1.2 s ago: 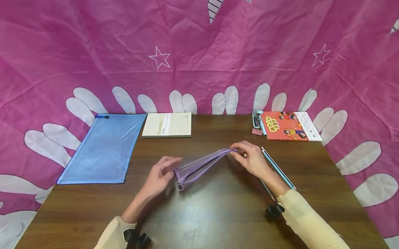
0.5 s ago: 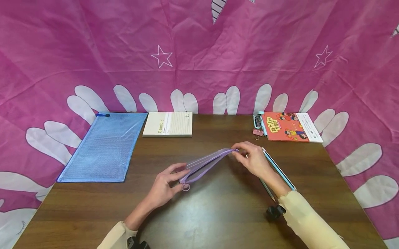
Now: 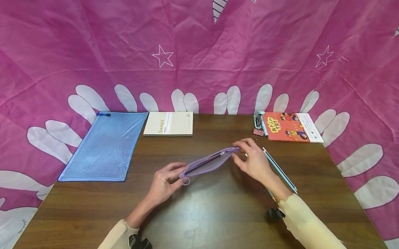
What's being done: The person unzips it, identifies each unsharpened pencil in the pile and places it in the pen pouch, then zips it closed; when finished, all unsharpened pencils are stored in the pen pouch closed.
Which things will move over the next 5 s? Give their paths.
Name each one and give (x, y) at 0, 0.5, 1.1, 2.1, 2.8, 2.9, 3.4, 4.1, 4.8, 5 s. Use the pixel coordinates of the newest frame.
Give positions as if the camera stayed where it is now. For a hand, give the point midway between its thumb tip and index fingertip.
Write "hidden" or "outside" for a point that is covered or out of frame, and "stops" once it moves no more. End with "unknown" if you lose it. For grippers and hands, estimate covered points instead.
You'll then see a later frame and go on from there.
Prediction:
left hand: (186, 174) (184, 172) (185, 172) (183, 172) (184, 172) (184, 173) (184, 174) (180, 173) (175, 170) (175, 171)
right hand: (231, 151) (193, 179) (184, 179) (183, 176) (183, 175) (183, 175) (187, 172) (210, 165) (234, 163) (240, 164)

